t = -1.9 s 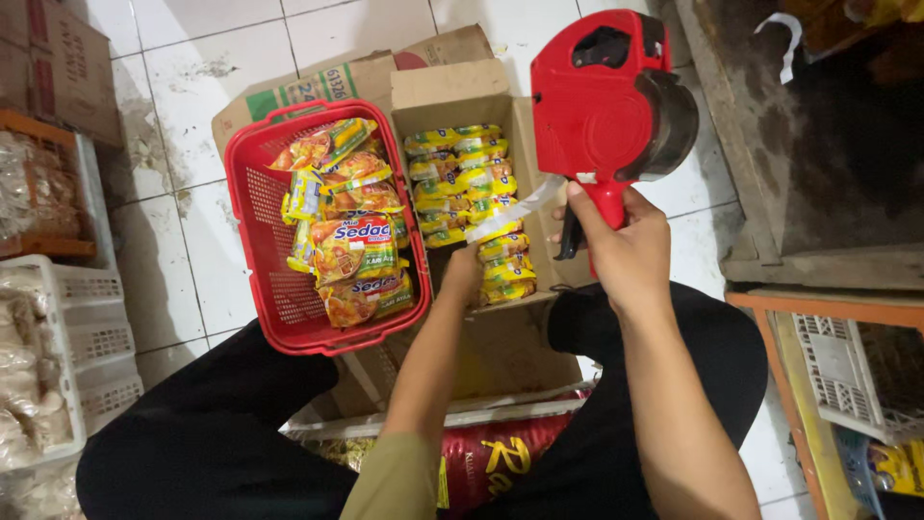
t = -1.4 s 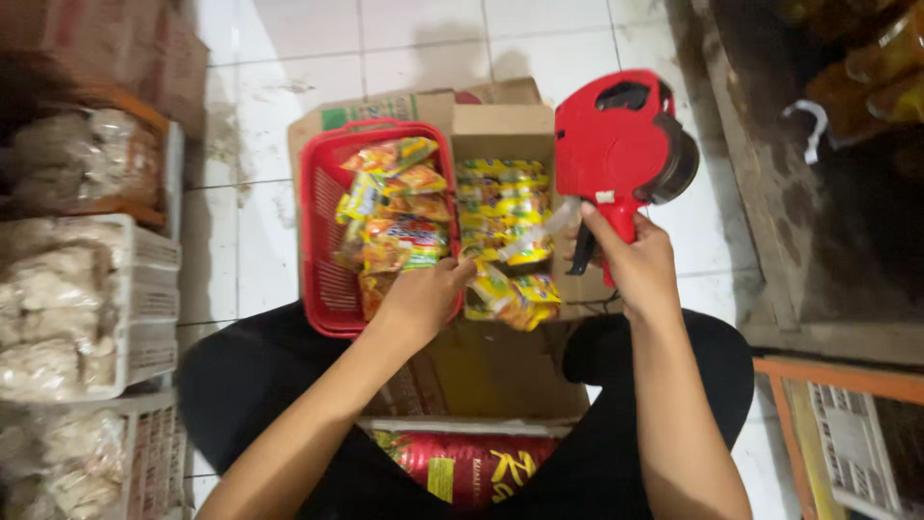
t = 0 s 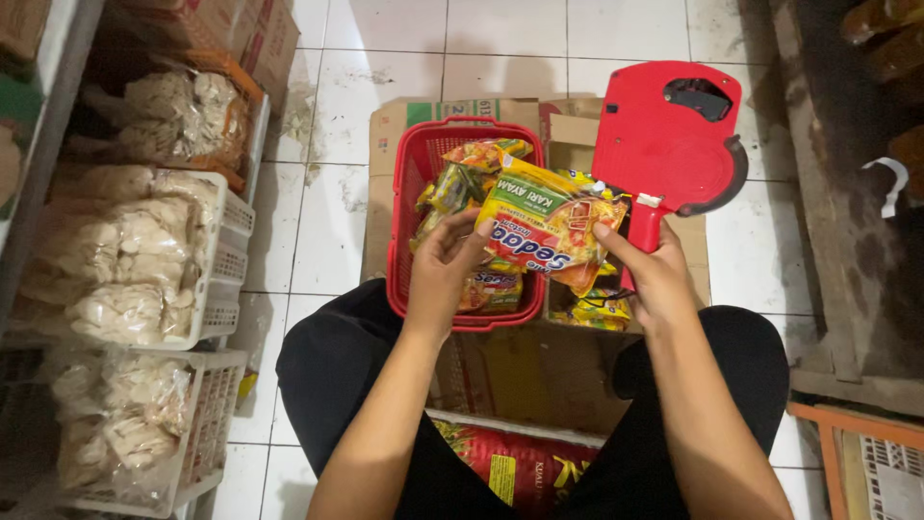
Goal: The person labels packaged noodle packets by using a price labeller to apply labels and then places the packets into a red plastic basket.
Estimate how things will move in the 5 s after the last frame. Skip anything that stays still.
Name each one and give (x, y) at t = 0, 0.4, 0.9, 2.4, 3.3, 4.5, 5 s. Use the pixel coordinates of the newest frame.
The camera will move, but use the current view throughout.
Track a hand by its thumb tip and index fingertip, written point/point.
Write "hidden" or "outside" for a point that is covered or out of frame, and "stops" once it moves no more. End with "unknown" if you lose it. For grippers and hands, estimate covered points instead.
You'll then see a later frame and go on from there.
red price labeller: (667, 142) (628, 164) (662, 168) (569, 194) (676, 164) (583, 229) (611, 208)
yellow Sedaap noodle packet: (546, 227) (521, 232) (545, 264) (536, 287) (550, 219) (501, 175) (455, 179)
left hand: (481, 229)/(480, 215) (468, 217)/(471, 209) (541, 251)/(537, 242) (574, 266)/(557, 221) (487, 214)/(489, 209) (457, 204)/(466, 198) (411, 203)/(419, 197)
right hand: (601, 232)/(612, 202) (577, 264)/(589, 236) (591, 272)/(614, 248) (547, 288)/(563, 248) (634, 238)/(643, 237) (562, 296)/(562, 283) (592, 285)/(600, 288)

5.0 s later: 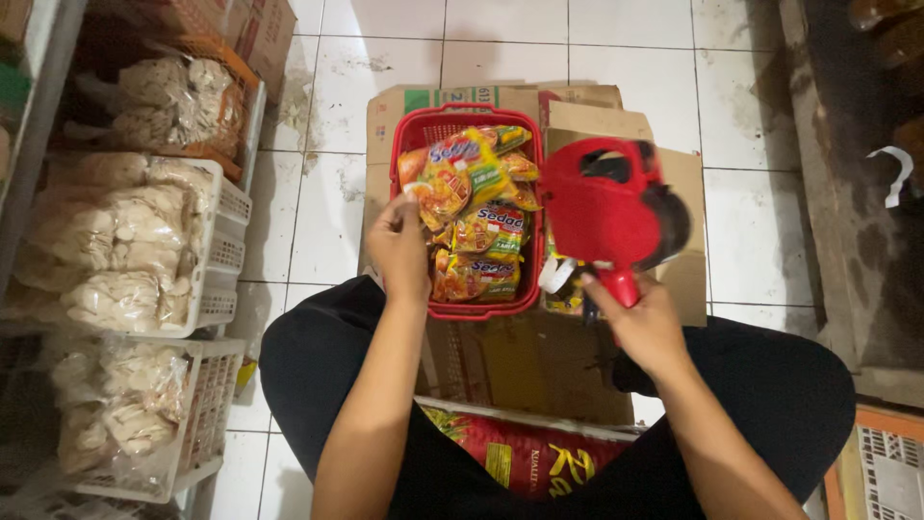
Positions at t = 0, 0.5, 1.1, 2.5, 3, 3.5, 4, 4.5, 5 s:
red price labeller: (612, 207) (671, 207) (846, 226) (681, 168) (639, 148) (652, 148) (616, 151) (583, 157) (600, 159)
yellow Sedaap noodle packet: (455, 176) (495, 207) (504, 216) stops
yellow Sedaap noodle packet: hidden hidden hidden (565, 253) (554, 224) (549, 240) (513, 244) (493, 261) (508, 253)
left hand: (409, 199)/(418, 194) (447, 210)/(445, 207) (589, 308)/(598, 284) (527, 256)/(523, 253) (565, 272)/(562, 250) (494, 215)/(496, 208) (450, 232)/(454, 229) (428, 243)/(434, 248) (444, 236)/(451, 238)
right hand: (592, 285)/(600, 287) (633, 278)/(637, 279) (759, 267)/(762, 267) (610, 250)/(624, 248) (577, 241)/(592, 222) (596, 244)/(605, 220) (569, 242)/(584, 215) (554, 254)/(568, 218) (566, 251)/(579, 229)

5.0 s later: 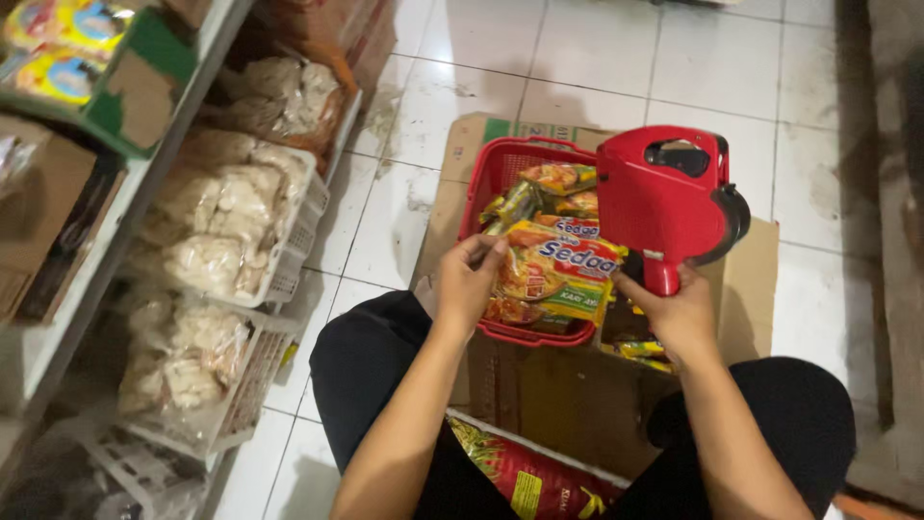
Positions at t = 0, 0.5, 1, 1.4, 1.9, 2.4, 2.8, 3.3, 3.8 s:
red price labeller: (667, 198) (698, 225) (614, 256) (596, 271) (659, 243) (682, 249) (704, 250) outside outside
yellow Sedaap noodle packet: (560, 272) (558, 215) (544, 200) (516, 197) (482, 268) (486, 253) (501, 252) hidden hidden
left hand: (502, 244)/(508, 248) (496, 206)/(504, 206) (493, 212)/(503, 212) (461, 216)/(471, 213) (468, 256)/(463, 251) (474, 238)/(471, 240) (524, 272)/(526, 246) (629, 331)/(641, 322) (630, 319)/(634, 313)
right hand: (618, 280)/(634, 262) (648, 285)/(654, 276) (592, 314)/(597, 308) (588, 332)/(599, 341) (637, 309)/(641, 306) (655, 314)/(659, 311) (676, 311)/(675, 306) (844, 299)/(837, 299) (859, 316)/(856, 310)

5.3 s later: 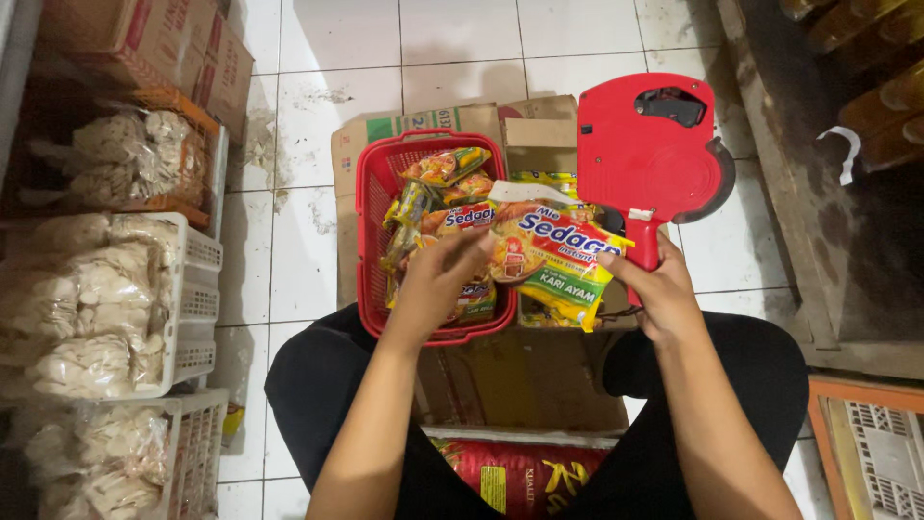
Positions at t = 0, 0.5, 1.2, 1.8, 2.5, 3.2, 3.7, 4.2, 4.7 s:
red price labeller: (651, 152) (729, 141) (624, 181) (513, 224) (498, 220) (521, 205) (510, 213) (507, 210) (616, 161)
yellow Sedaap noodle packet: (556, 260) (484, 281) (419, 194) (439, 183) (417, 200) (376, 261) (401, 258) (392, 261) (471, 257)
left hand: (482, 244)/(484, 233) (440, 271)/(431, 257) (367, 226)/(374, 219) (406, 221)/(408, 212) (385, 232)/(389, 225) (354, 275)/(347, 274) (352, 274)/(356, 272) (355, 270)/(357, 280) (416, 270)/(416, 271)
right hand: (602, 259)/(614, 220) (653, 220)/(653, 207) (580, 260)/(583, 253) (511, 293)/(515, 279) (501, 291)/(506, 281) (526, 276)/(530, 272) (517, 285)/(514, 279) (514, 281)/(512, 277) (529, 259)/(546, 239)

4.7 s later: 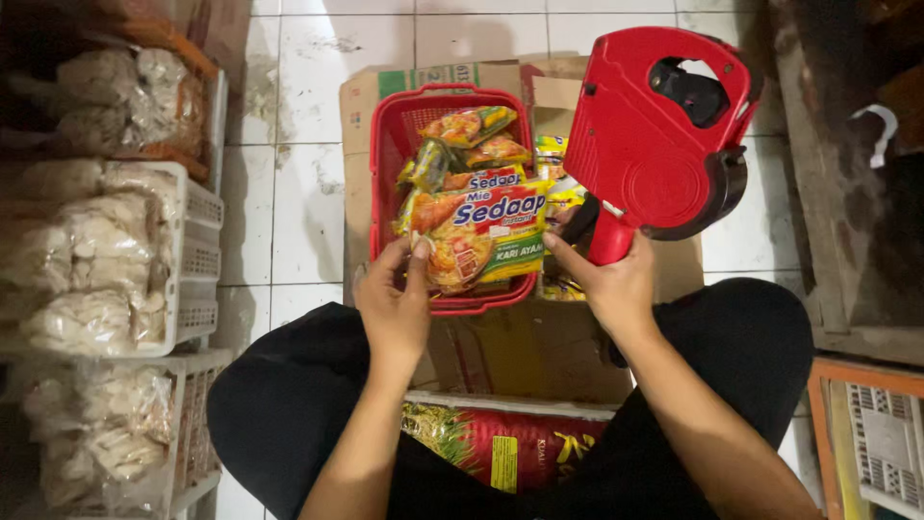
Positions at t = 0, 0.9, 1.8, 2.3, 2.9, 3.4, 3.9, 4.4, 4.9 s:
red price labeller: (658, 137) (720, 131) (751, 138) (671, 136) (689, 133) (702, 121) (684, 113) (678, 118) (687, 122)
yellow Sedaap noodle packet: (484, 234) (481, 193) (480, 198) (480, 198) (483, 201) (483, 196) (493, 185) (508, 184) (508, 184)
yellow Sedaap noodle packet: hidden hidden hidden (601, 244) (587, 222) (598, 216) (588, 235) (575, 210) (541, 199)
left hand: (424, 246)/(424, 246) (470, 243)/(474, 216) (545, 264)/(542, 265) (577, 263)/(560, 241) (482, 231)/(485, 188) (485, 237)/(474, 188) (497, 207)/(497, 198) (571, 257)/(533, 193) (512, 221)/(498, 194)
right hand: (550, 241)/(570, 220) (644, 209)/(655, 203) (697, 219)/(705, 218) (621, 231)/(651, 196) (631, 210)/(645, 188) (647, 203)/(656, 180) (630, 220)/(646, 190) (596, 215)/(631, 192) (595, 213)/(632, 190)

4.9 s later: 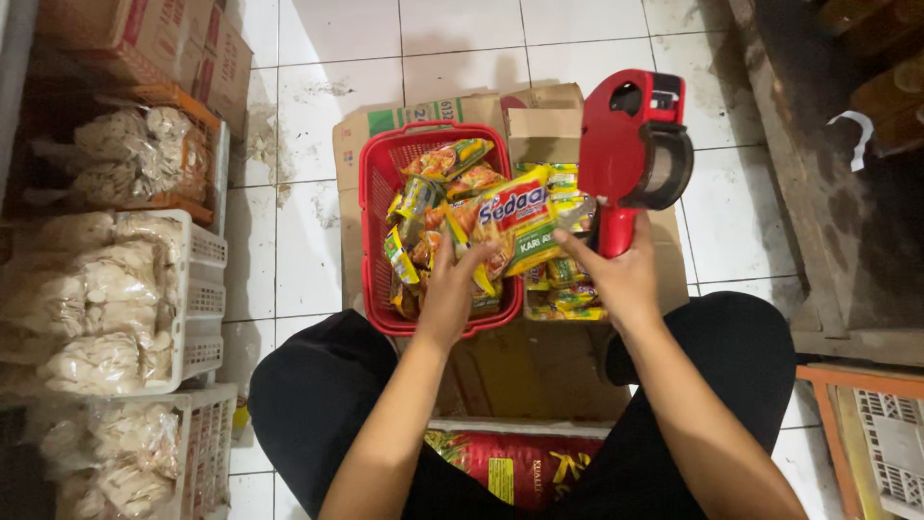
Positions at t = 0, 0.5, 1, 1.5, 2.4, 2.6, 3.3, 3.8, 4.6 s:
red price labeller: (634, 146) (626, 137) (565, 205) (533, 226) (654, 159) (635, 145) (614, 142) (670, 137) (756, 119)
yellow Sedaap noodle packet: (508, 225) (517, 227) (443, 178) (443, 177) (470, 191) (529, 226) (444, 226) (414, 204) (414, 204)
left hand: (484, 247)/(471, 222) (463, 233)/(473, 240) (405, 209)/(416, 205) (414, 207)/(423, 219) (417, 209)/(427, 218) (466, 228)/(474, 222) (434, 232)/(397, 222) (498, 247)/(478, 217) (533, 244)/(525, 235)
right hand: (559, 234)/(593, 210) (564, 236)/(582, 206) (548, 283)/(554, 281) (529, 298)/(529, 281) (561, 259)/(586, 244) (564, 239)/(574, 214) (558, 232)/(569, 217) (619, 206)/(624, 194) (689, 199)/(688, 195)

